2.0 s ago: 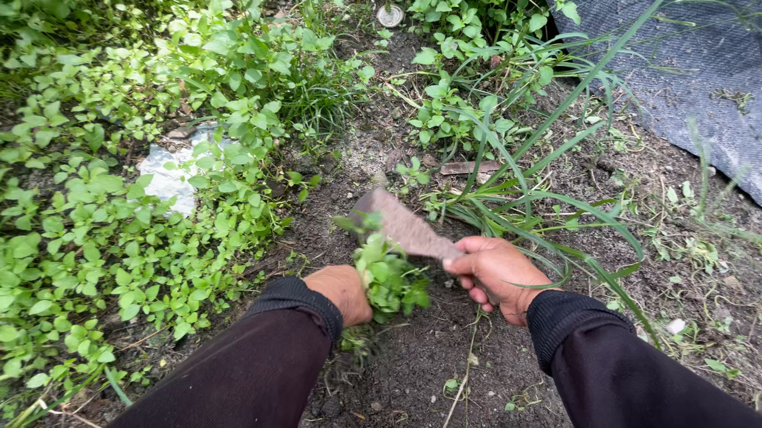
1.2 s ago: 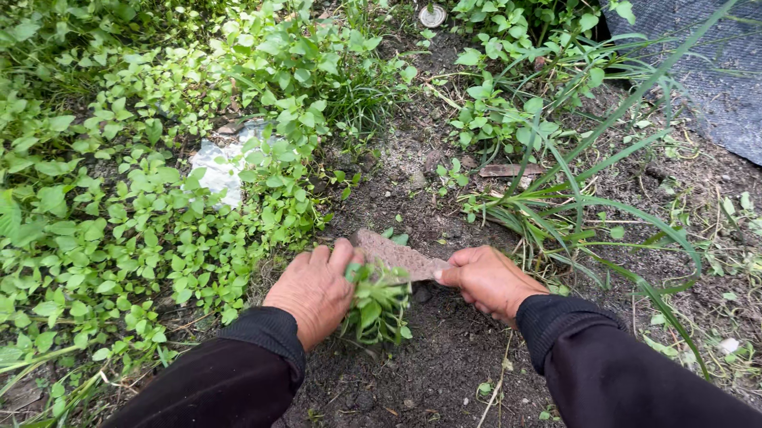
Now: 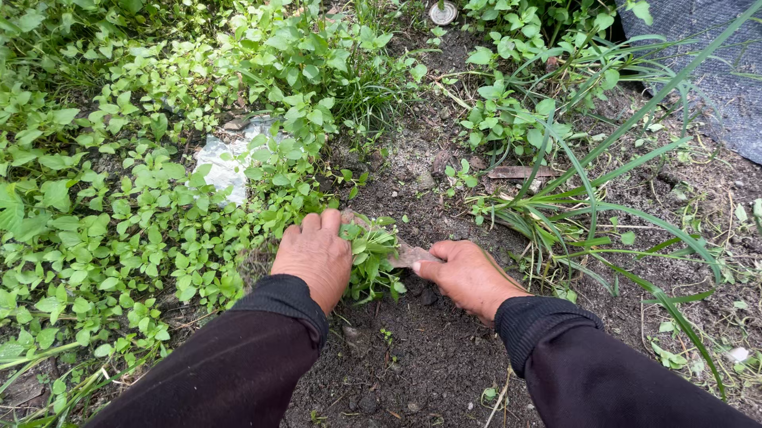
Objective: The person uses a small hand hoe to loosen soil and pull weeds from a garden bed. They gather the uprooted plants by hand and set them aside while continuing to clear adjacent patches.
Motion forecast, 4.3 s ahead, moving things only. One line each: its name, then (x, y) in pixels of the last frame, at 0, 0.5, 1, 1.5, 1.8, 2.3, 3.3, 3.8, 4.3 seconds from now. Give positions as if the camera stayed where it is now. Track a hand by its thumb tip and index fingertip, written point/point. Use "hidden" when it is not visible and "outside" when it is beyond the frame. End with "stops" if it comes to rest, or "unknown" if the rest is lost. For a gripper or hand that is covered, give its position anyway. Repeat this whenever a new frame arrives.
small rusty hand hoe: (407, 256) (395, 259) (425, 245) (392, 236) (390, 236) (428, 236) (430, 250) (458, 235) (482, 218)
large bunch of leafy green weeds: (370, 258) (351, 240) (394, 248) (345, 216) (345, 219) (384, 224) (370, 205) (382, 198) (464, 262)
left hand: (334, 258)/(331, 253) (319, 237)/(310, 232) (358, 250)/(350, 241) (312, 214)/(305, 211) (315, 211)/(304, 208) (347, 238)/(344, 234) (340, 218)/(336, 198) (347, 213)/(341, 206) (416, 271)/(412, 264)
right hand: (417, 268)/(423, 276) (403, 275)/(411, 278) (433, 258)/(431, 264) (403, 252)/(409, 257) (398, 254)/(410, 247) (437, 251)/(443, 251) (446, 272)/(451, 280) (483, 261)/(488, 271) (509, 253)/(515, 264)

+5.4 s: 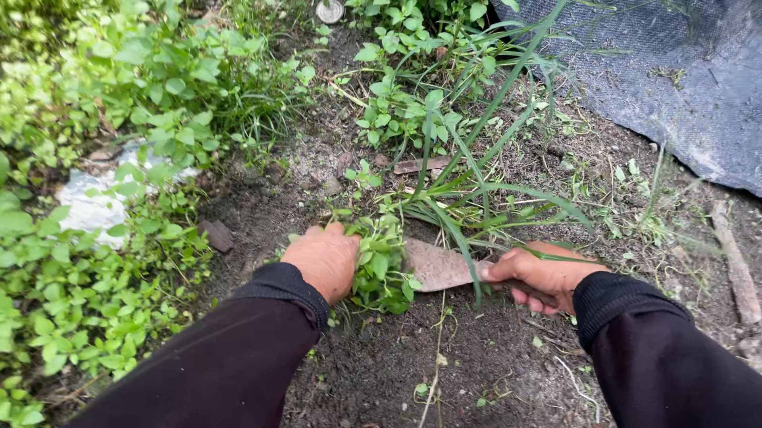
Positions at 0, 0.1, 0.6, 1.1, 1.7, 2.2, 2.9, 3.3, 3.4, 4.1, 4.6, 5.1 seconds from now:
small rusty hand hoe: (446, 269) (451, 266) (494, 257) (451, 250) (429, 245) (423, 258) (403, 253) (391, 250) (385, 249) (295, 266) (286, 269) (308, 280)
large bunch of leafy green weeds: (380, 265) (384, 266) (396, 262) (398, 263) (376, 218) (395, 209) (352, 213) (336, 234) (338, 261) (265, 292) (254, 278) (275, 290)
left hand: (340, 269)/(348, 250) (348, 275)/(354, 254) (362, 273)/(369, 255) (363, 270)/(365, 248) (345, 218)/(347, 210) (362, 221)/(364, 206) (323, 237)/(316, 229) (299, 251)/(300, 233) (301, 273)/(303, 261) (238, 288)/(230, 278) (212, 294)/(201, 276) (232, 303)/(227, 296)
right hand: (487, 273)/(498, 287) (490, 268)/(506, 279) (534, 261)/(539, 272) (487, 260)/(500, 277) (461, 255)/(485, 274) (448, 269)/(459, 282) (430, 262)/(446, 266) (415, 256)/(429, 270) (407, 257)/(421, 270) (319, 273)/(342, 272) (308, 279)/(331, 271) (331, 287)/(350, 289)

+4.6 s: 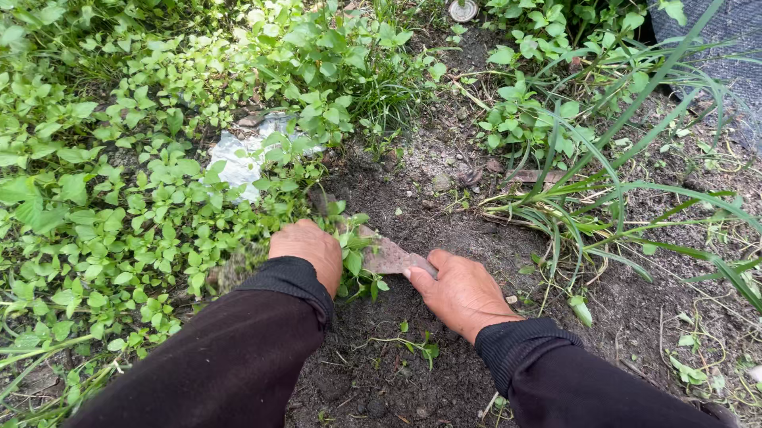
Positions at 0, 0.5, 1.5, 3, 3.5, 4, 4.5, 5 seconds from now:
small rusty hand hoe: (388, 257) (406, 271) (382, 282) (420, 301) (483, 330) (504, 381) (542, 403) outside
large bunch of leafy green weeds: (354, 259) (367, 274) (367, 321) (396, 364) (395, 394) outside outside outside
left hand: (317, 267)/(309, 249) (329, 278)/(324, 271) (337, 307)/(327, 291) (354, 387)/(348, 375) (358, 425)/(361, 376) outside/(380, 400) outside/(388, 407) outside
right hand: (410, 271)/(429, 267) (430, 283)/(445, 289) (405, 298)/(424, 293) (457, 335)/(458, 344) (519, 372)/(530, 373) (553, 427)/outside outside outside

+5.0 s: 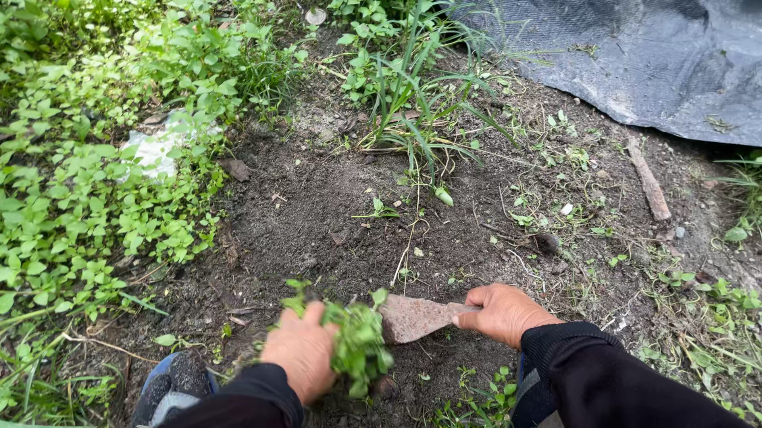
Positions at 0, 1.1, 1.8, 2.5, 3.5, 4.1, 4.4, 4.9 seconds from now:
small rusty hand hoe: (425, 316) (448, 267) (465, 340) (482, 344) (405, 282) (412, 263) (410, 274) (411, 315)
large bunch of leafy green weeds: (356, 342) (349, 316) (391, 380) (363, 331) (313, 298) (347, 280) (356, 303) (329, 296)
left hand: (336, 372)/(325, 341) (322, 348)/(319, 319) (361, 383)/(363, 374) (331, 350)/(329, 337) (315, 331)/(282, 322) (326, 307)/(316, 286) (327, 323)/(329, 297) (321, 317)/(298, 300)
right hand: (456, 320)/(473, 325) (480, 285)/(493, 295) (507, 349)/(519, 348) (526, 351)/(539, 349) (441, 295)/(458, 303) (445, 278)/(465, 286) (440, 287)/(456, 288) (441, 323)/(460, 320)

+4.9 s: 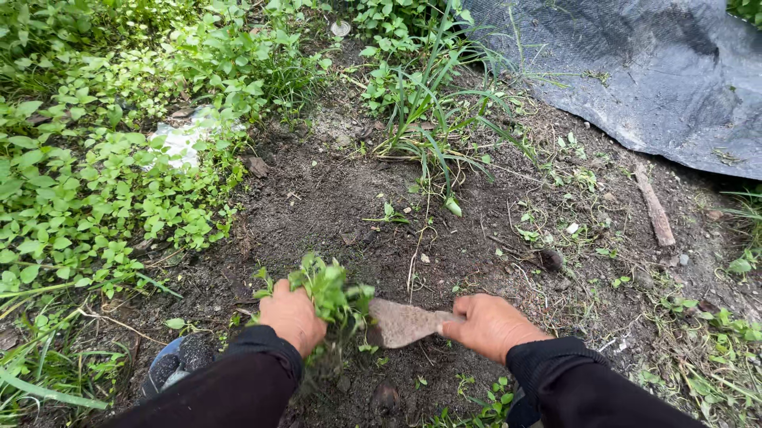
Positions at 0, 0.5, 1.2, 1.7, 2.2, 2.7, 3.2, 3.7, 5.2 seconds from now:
small rusty hand hoe: (413, 322) (409, 305) (371, 326) (352, 319) (293, 327) (107, 357) outside outside (209, 345)
large bunch of leafy green weeds: (332, 300) (331, 337) (312, 316) (295, 276) (242, 276) (80, 317) outside outside outside
left hand: (324, 320)/(301, 302) (299, 369)/(301, 343) (288, 358)/(281, 324) (267, 331)/(275, 325) (198, 347)/(210, 339) (18, 368)/(10, 354) outside outside (163, 400)/(151, 381)
right hand: (442, 330)/(460, 329) (442, 314)/(460, 315) (392, 334)/(414, 328) (369, 333)/(398, 320) (315, 337)/(353, 329) (131, 369)/(182, 338) outside outside (248, 348)/(283, 328)

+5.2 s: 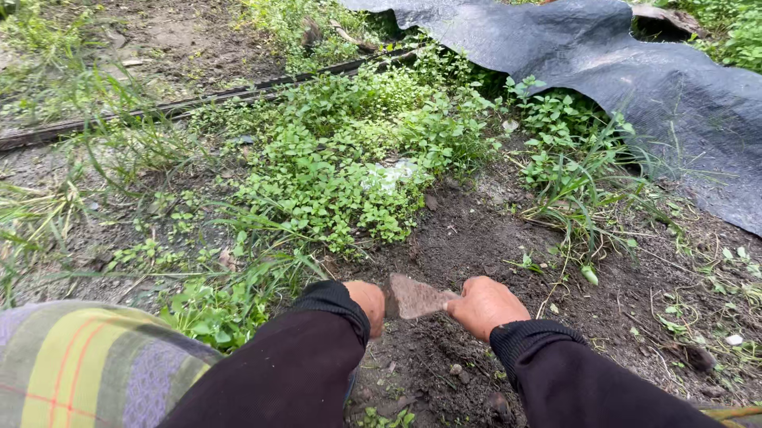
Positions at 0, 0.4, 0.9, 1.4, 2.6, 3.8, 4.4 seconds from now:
small rusty hand hoe: (423, 298) (450, 314) (445, 274) (429, 264) (423, 252) (398, 264) (382, 256)
small tuft of green weeds: hidden hidden hidden (380, 235) (375, 224) (339, 248) (336, 246)
left hand: (373, 332)/(365, 320) (410, 326)/(393, 323) (386, 301)/(379, 303) (402, 252)/(383, 242) (393, 245)/(383, 231) (357, 255)/(324, 261) (349, 251)/(340, 261)
right hand: (450, 306)/(467, 307) (478, 324)/(495, 325) (470, 290)/(479, 300) (450, 278)/(454, 288) (442, 264)/(447, 275) (419, 272)/(427, 280) (398, 265)/(407, 271)

